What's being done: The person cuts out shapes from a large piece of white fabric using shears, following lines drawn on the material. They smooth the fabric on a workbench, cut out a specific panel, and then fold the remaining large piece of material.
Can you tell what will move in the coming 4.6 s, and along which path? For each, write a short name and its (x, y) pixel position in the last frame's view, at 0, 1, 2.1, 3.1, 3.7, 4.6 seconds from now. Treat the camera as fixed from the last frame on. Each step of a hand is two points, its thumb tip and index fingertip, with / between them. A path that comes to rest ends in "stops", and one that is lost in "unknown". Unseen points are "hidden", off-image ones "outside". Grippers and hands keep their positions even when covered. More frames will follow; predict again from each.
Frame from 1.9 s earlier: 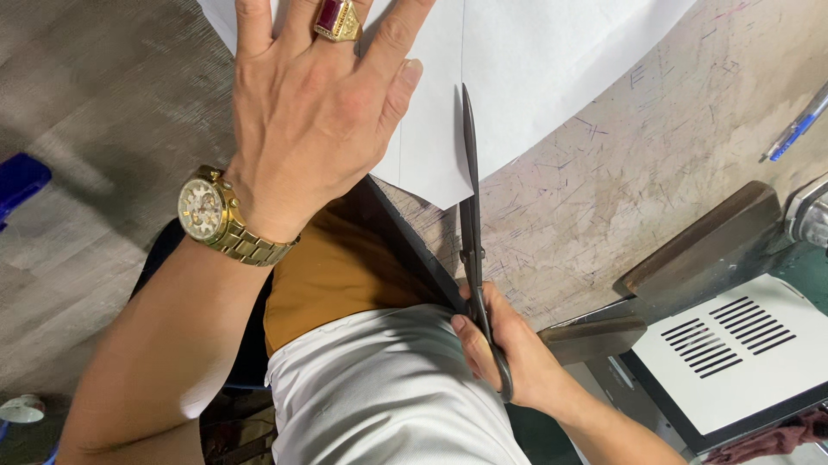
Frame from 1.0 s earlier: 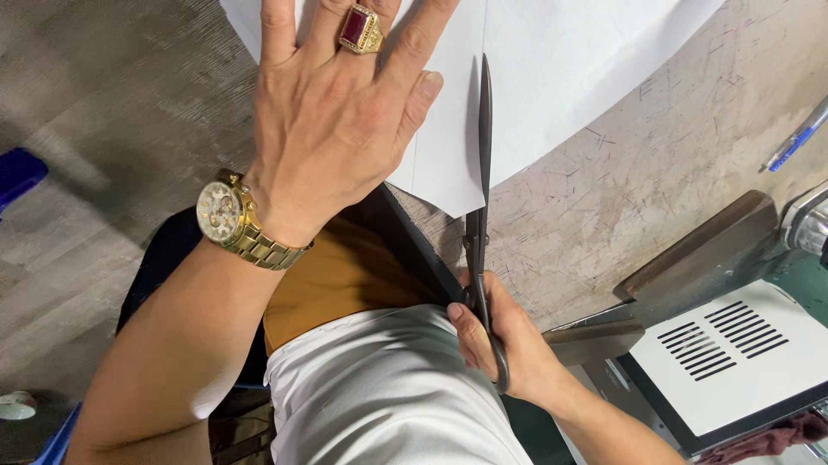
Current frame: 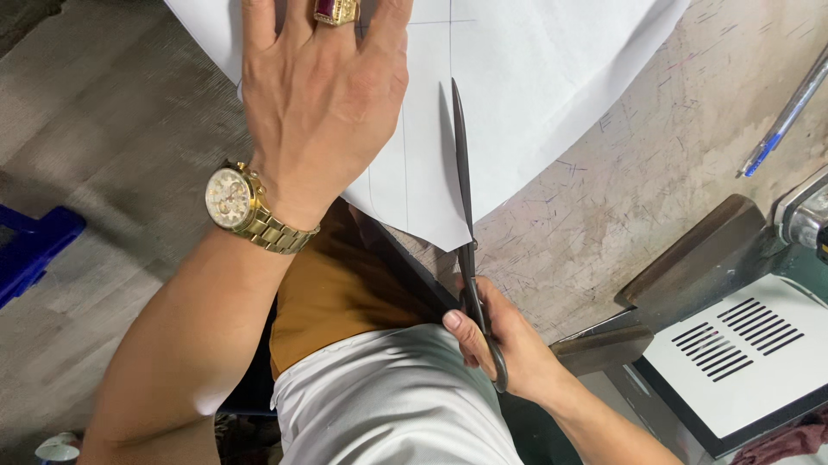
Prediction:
large black tailor's shears: (467, 245) (466, 230) (457, 221) (452, 194) (451, 156) (441, 159)
large white fabric sheet: (492, 84) (490, 56) outside outside outside outside
left hand: (386, 13)/outside (371, 18)/outside outside outside outside outside
right hand: (449, 316)/(449, 298) (440, 302)/(442, 284) (433, 297)/(440, 297) (420, 266)/(435, 275) (424, 243)/(432, 250) (414, 232)/(425, 243)

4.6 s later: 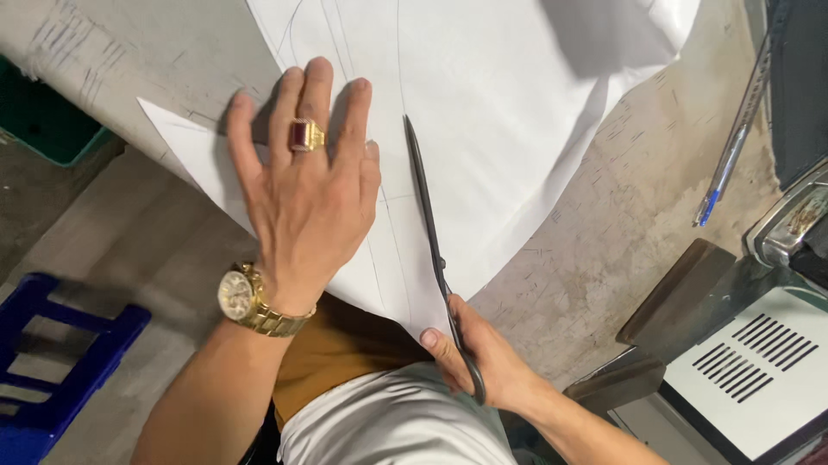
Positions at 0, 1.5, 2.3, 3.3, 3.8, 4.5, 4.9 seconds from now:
large black tailor's shears: (437, 262) (435, 251) (430, 229) (424, 213) (421, 216) (416, 198) (414, 198)
large white fabric sheet: (498, 123) (490, 80) (484, 72) (478, 57) (474, 53) (486, 29) (482, 28)
left hand: (361, 117)/(360, 71) (365, 58)/outside (362, 52)/outside (360, 54)/outside (360, 51)/outside (348, 7)/outside (350, 6)/outside
right hand: (423, 328)/(436, 328) (416, 319)/(427, 326) (406, 300)/(419, 306) (395, 285)/(414, 295) (383, 283)/(410, 300) (380, 271)/(395, 278) (375, 266)/(403, 287)

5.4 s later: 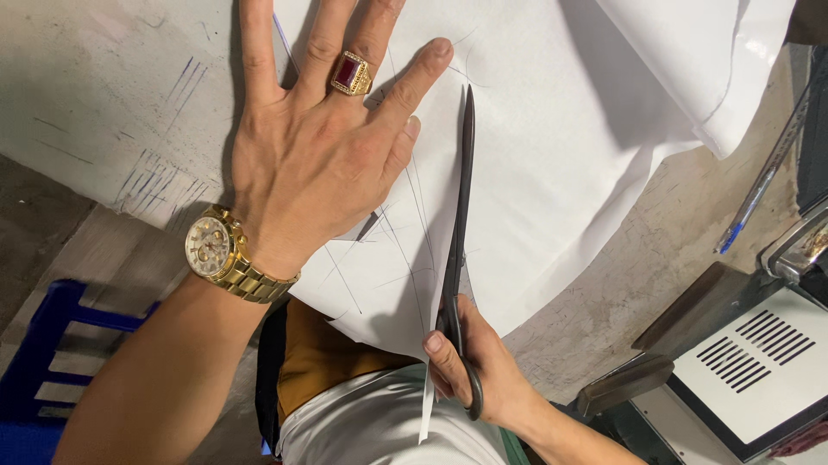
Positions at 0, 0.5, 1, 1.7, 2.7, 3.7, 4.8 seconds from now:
large black tailor's shears: (457, 257) (456, 254) (451, 251) (445, 250) (562, 183) (285, 353) (332, 436)
large white fabric sheet: (543, 142) (546, 141) (540, 135) (546, 128) (570, 67) outside outside
small white fabric panel with drawn lines: hidden hidden hidden hidden (423, 278) (408, 311) (408, 311)
left hand: (410, 110)/(453, 39) (410, 107)/(453, 37) (414, 115)/(451, 38) (411, 106)/(458, 30) (412, 124)/(414, 5) (268, 13)/outside (290, 137)/(339, 128)
right hand: (426, 335)/(445, 342) (425, 325)/(443, 335) (415, 325)/(428, 333) (407, 324)/(426, 335) (601, 266)/(554, 228) (225, 393)/(218, 386) (255, 400)/(282, 383)

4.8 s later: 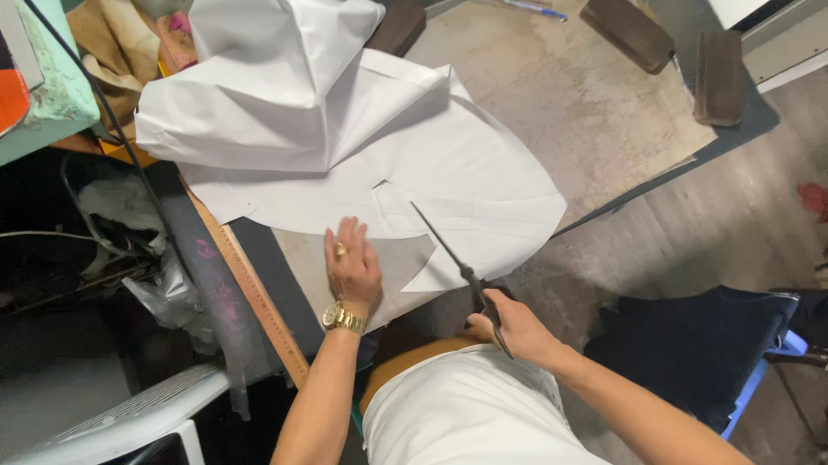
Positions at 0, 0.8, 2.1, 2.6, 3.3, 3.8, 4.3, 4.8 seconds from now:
large black tailor's shears: (468, 274) (590, 96) (562, 32) stops
large white fabric sheet: (304, 123) (305, 96) (496, 70) (483, 92) (495, 102) (511, 101) (537, 80) (535, 164)
left hand: (372, 245)/(373, 228) (423, 134)/(401, 122) outside (347, 120)/(322, 110) (343, 130)/(313, 135) (340, 10)/outside (232, 4)/outside (125, 134)/(135, 171)
right hand: (471, 314)/(481, 307) (603, 134)/(614, 115) (552, 68)/(572, 25) (723, 81)/(666, 118) (641, 115)/(672, 99) (667, 83)/(659, 108) (772, 43)/(771, 35) outside

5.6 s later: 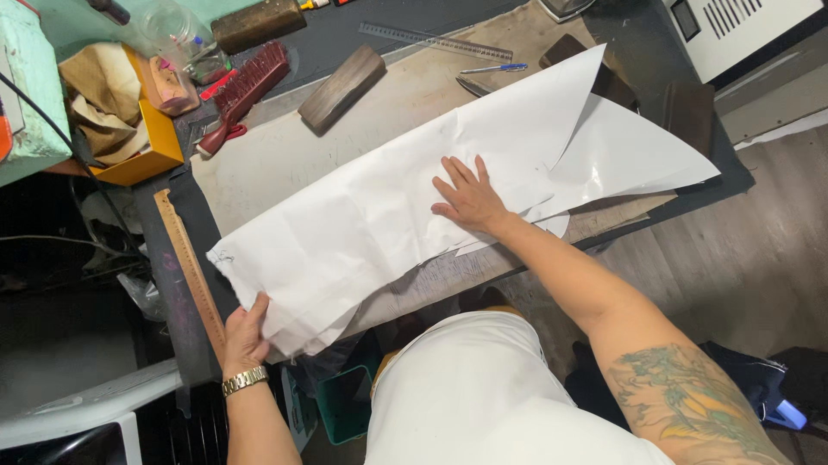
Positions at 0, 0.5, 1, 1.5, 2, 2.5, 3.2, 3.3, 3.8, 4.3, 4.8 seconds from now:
large white fabric sheet: (427, 207) (344, 237) (399, 162) (619, 152) (554, 199) (371, 59) (351, 191) (341, 184) (326, 226) (337, 216) (372, 225)
left hand: (257, 294)/(262, 299) (119, 299)/(99, 275) (447, 149)/(449, 135) (544, 120)/(547, 69) (441, 185)/(412, 172) (313, 177)/(292, 189) (363, 309)/(364, 290) (373, 307)/(378, 289) (352, 233)/(347, 239) (317, 174)/(280, 137) unknown
right hand: (430, 206)/(435, 180) (395, 240)/(395, 204) (498, 209)/(478, 143) (712, 172)/(715, 124) (610, 235)/(627, 219) (560, 65)/(558, 67) (402, 229)/(413, 227) (392, 226)/(411, 192) (393, 234)/(382, 240) (369, 236)/(392, 212) (368, 241)/(376, 250)

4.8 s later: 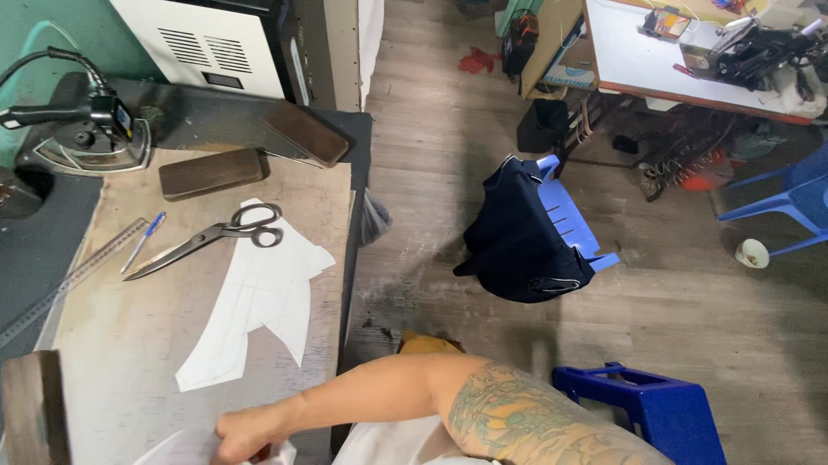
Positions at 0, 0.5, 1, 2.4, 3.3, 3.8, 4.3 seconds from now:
large black tailor's shears: (213, 234) (213, 234) (213, 234) (213, 234) (237, 239) (311, 286) (275, 307)
large white fabric sheet: (207, 452) (346, 398) (479, 417) hidden hidden hidden hidden
small white fabric panel with drawn lines: (263, 291) (263, 291) (263, 291) (248, 294) (221, 373) (235, 439) (225, 430)
right hand: (221, 464)/(239, 457) (405, 403)/(369, 383) (461, 349)/(465, 352) (277, 310)/(271, 298) (277, 243)/(272, 235) (350, 287)/(353, 286) (313, 298)/(337, 304)

